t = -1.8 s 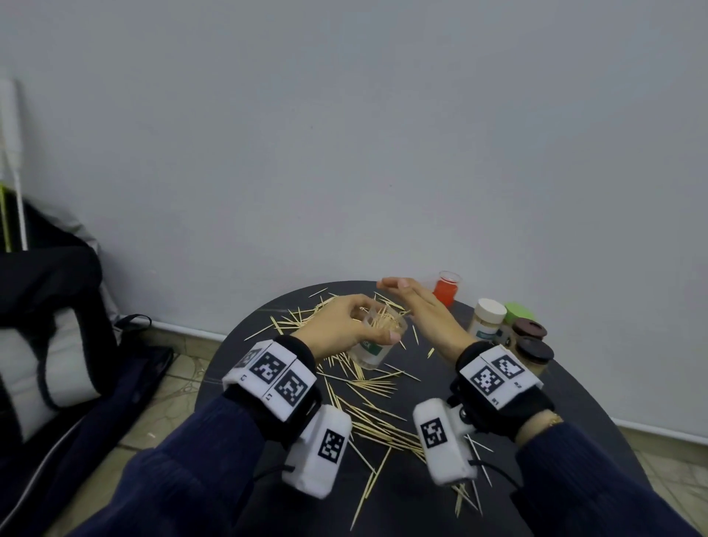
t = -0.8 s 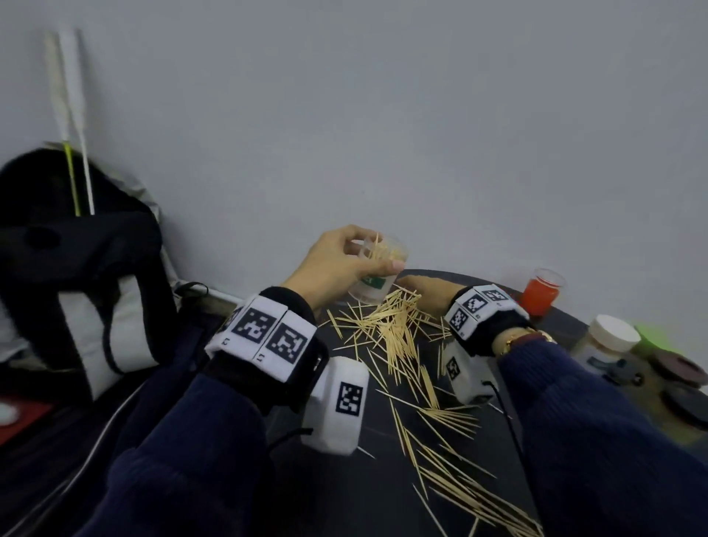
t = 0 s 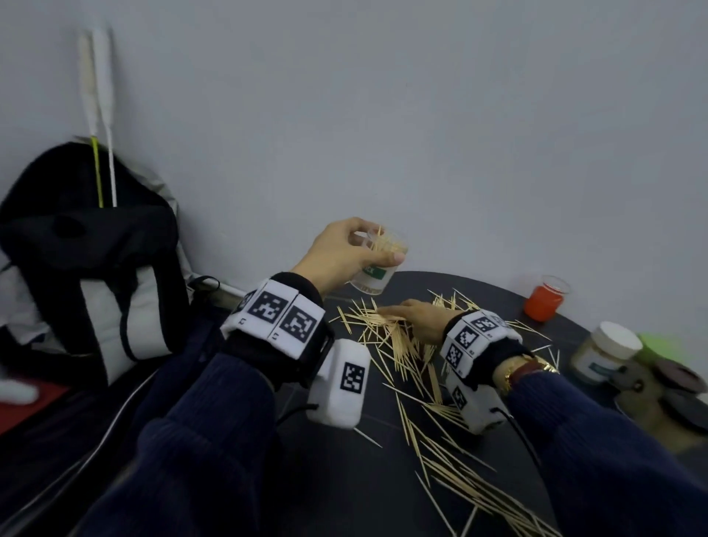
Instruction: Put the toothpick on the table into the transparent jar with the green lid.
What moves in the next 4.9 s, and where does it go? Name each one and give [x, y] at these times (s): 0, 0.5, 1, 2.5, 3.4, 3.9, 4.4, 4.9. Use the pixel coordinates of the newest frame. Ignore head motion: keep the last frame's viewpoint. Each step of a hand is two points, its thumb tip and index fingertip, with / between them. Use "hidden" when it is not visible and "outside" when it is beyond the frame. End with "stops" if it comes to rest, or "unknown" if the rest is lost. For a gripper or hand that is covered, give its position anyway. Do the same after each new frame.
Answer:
clear plastic jar with green label: [377, 264] [372, 270] [362, 286] [305, 271] [338, 280] [367, 295] [394, 309] [411, 319]
bunch of wooden toothpicks: [398, 338] [424, 393] [449, 431] hidden [444, 435] [442, 432] [436, 441] [443, 418]
left hand: [403, 252]/[384, 228] [399, 262]/[381, 235] [392, 276]/[374, 247] [327, 256]/[315, 234] [360, 269]/[349, 243] [394, 287]/[380, 259] [424, 305]/[408, 274] [441, 317]/[424, 284]
right hand: [417, 327]/[378, 309] [467, 387]/[413, 360] [474, 395]/[429, 385] [327, 346]/[325, 340] [416, 395]/[405, 398] [470, 465]/[431, 395] [467, 449]/[454, 419] [485, 420]/[471, 412]

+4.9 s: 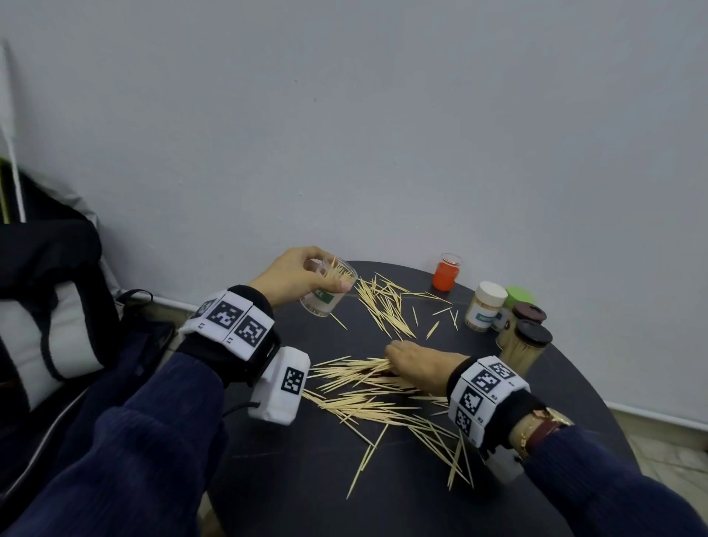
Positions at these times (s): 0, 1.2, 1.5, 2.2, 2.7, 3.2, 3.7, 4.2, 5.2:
clear plastic jar with green label: [327, 288] [375, 333] [375, 333] [376, 328] [368, 323] [366, 318] [364, 311] [369, 310] [365, 315]
bunch of wooden toothpicks: [365, 370] [441, 256] [407, 281] [384, 305] [376, 306] [377, 313] [371, 309] [375, 309] hidden
left hand: [349, 281]/[338, 260] [396, 335]/[391, 304] [398, 331]/[392, 301] [399, 320]/[391, 294] [391, 323]/[383, 293] [387, 338]/[387, 296] [381, 337]/[379, 293] [383, 332]/[380, 292] [385, 331]/[380, 293]
right hand: [396, 364]/[387, 361] [439, 244]/[430, 241] [403, 269]/[391, 264] [401, 279]/[381, 288] [387, 294]/[383, 287] [384, 306]/[383, 301] [374, 309]/[374, 310] [388, 294]/[383, 293] [404, 431]/[426, 379]

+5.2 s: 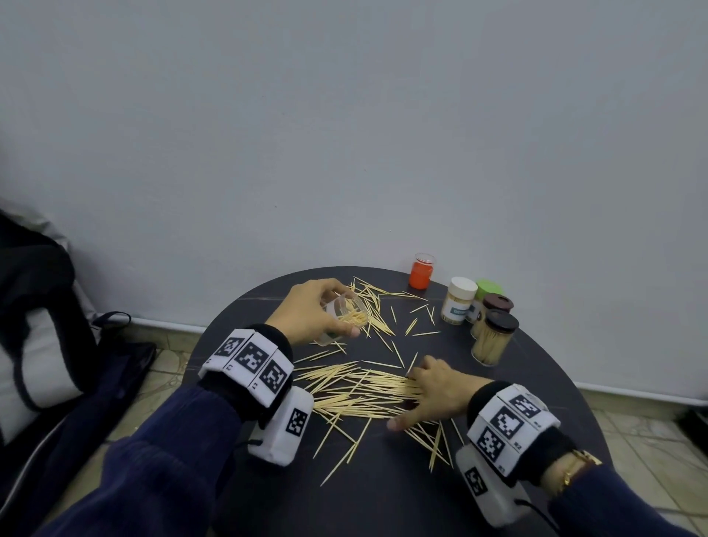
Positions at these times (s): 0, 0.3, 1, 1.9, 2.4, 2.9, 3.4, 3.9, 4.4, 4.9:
clear plastic jar with green label: [342, 316] [338, 319] [333, 319] [349, 337] [353, 334] [348, 330] [314, 326] [279, 322] stops
bunch of wooden toothpicks: [382, 389] [365, 389] [342, 374] [419, 293] [374, 291] [356, 311] hidden hidden hidden hidden
bunch of wooden toothpicks: hidden hidden hidden [336, 377] [336, 377] [336, 377] [336, 377] [336, 377] [317, 370] [315, 380]
left hand: [361, 329]/[355, 294] [358, 331]/[352, 296] [354, 331]/[348, 296] [374, 344]/[357, 309] [373, 338]/[365, 303] [369, 335]/[360, 298] [339, 326]/[323, 297] [305, 318]/[285, 292] stops
right hand: [387, 423]/[406, 373] [378, 412]/[382, 369] [386, 382]/[379, 368] [415, 288]/[404, 287] [370, 280]/[360, 274] [370, 276]/[340, 286] [358, 273]/[341, 266] [310, 357]/[326, 321] [313, 358]/[305, 354] [313, 396]/[322, 361]

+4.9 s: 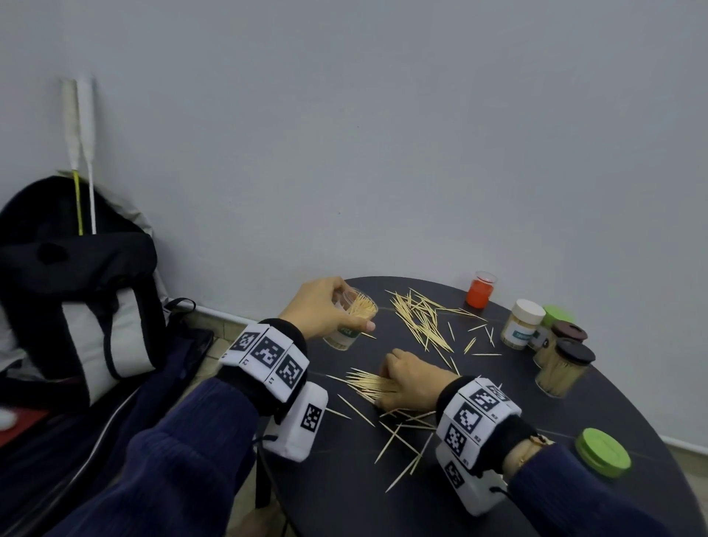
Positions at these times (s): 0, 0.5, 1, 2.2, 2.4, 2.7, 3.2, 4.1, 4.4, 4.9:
clear plastic jar with green label: [350, 322] [349, 324] [355, 326] [435, 361] [438, 359] [435, 357] [438, 361] [432, 352] [432, 351] [407, 342]
bunch of wooden toothpicks: [372, 386] [370, 385] [402, 357] [465, 306] [464, 313] [452, 324] [446, 336] [440, 331] [440, 332] hidden
left hand: [375, 323]/[355, 296] [375, 325]/[356, 297] [382, 328]/[364, 299] [471, 363]/[451, 342] [471, 358]/[460, 333] [466, 354]/[451, 331] [468, 359]/[454, 342] [463, 355]/[451, 328] [460, 355]/[450, 326] [437, 345]/[423, 316]
right hand: [373, 402]/[381, 368] [391, 379]/[390, 372] [419, 371]/[408, 369] [462, 295]/[458, 287] [470, 289]/[459, 295] [455, 308]/[435, 313] [461, 306]/[445, 316] [466, 307]/[450, 322] [460, 310]/[438, 320] [446, 341]/[446, 331]

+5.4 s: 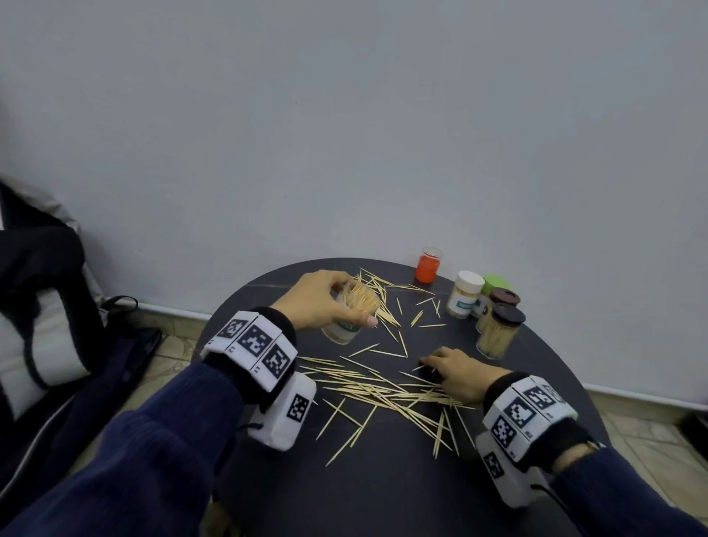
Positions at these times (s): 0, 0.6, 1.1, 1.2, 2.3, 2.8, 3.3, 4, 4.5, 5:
clear plastic jar with green label: [350, 314] [354, 326] [344, 331] [344, 330] [365, 321] [383, 331] [376, 327] [358, 316] [318, 308] [282, 310]
bunch of wooden toothpicks: [398, 395] [420, 405] [412, 410] [403, 410] [423, 363] [462, 258] [399, 293] [371, 291] hidden hidden
bunch of wooden toothpicks: hidden hidden hidden hidden hidden hidden [358, 382] [358, 382] [358, 382] [335, 377]
left hand: [376, 317]/[361, 287] [381, 333]/[372, 299] [372, 336]/[364, 304] [371, 335]/[363, 304] [393, 327]/[380, 295] [408, 334]/[398, 310] [404, 326]/[390, 311] [386, 318]/[376, 300] [346, 308]/[333, 290] [310, 313]/[293, 291]
right hand: [445, 377]/[417, 356] [430, 450]/[424, 382] [427, 414]/[419, 393] [422, 407]/[419, 395] [431, 366]/[427, 358] [448, 262]/[438, 262] [404, 271]/[390, 272] [378, 289]/[365, 268] [359, 303]/[346, 283] [317, 365]/[314, 357]

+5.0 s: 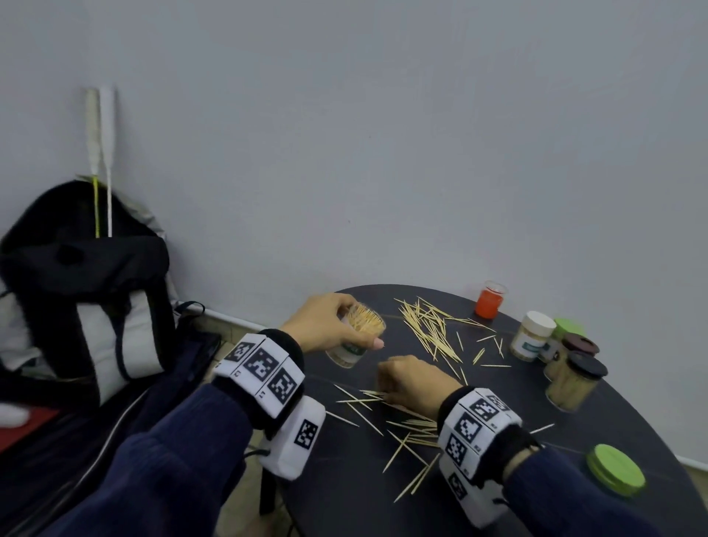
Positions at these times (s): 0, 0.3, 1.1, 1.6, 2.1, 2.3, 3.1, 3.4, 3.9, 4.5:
clear plastic jar with green label: [355, 335] [358, 338] [380, 350] [383, 352] [382, 352] [383, 352] [404, 355] [427, 353] stops
bunch of wooden toothpicks: [398, 409] [413, 417] [415, 432] [412, 424] [414, 422] [417, 421] [456, 347] [471, 300] [471, 306] [441, 329]
left hand: [383, 342]/[364, 318] [387, 344]/[369, 316] [410, 357]/[391, 335] [413, 359]/[393, 337] [412, 360]/[392, 332] [412, 361]/[393, 332] [434, 364]/[417, 341] [456, 359]/[440, 338] [464, 359]/[449, 337] [455, 355]/[447, 332]
right hand: [381, 393]/[377, 385] [408, 399]/[397, 402] [427, 429]/[421, 420] [426, 424]/[421, 400] [422, 414]/[418, 396] [428, 412]/[425, 400] [451, 349]/[444, 349] [469, 293]/[464, 292] [472, 292]/[465, 294] [451, 313]/[435, 315]

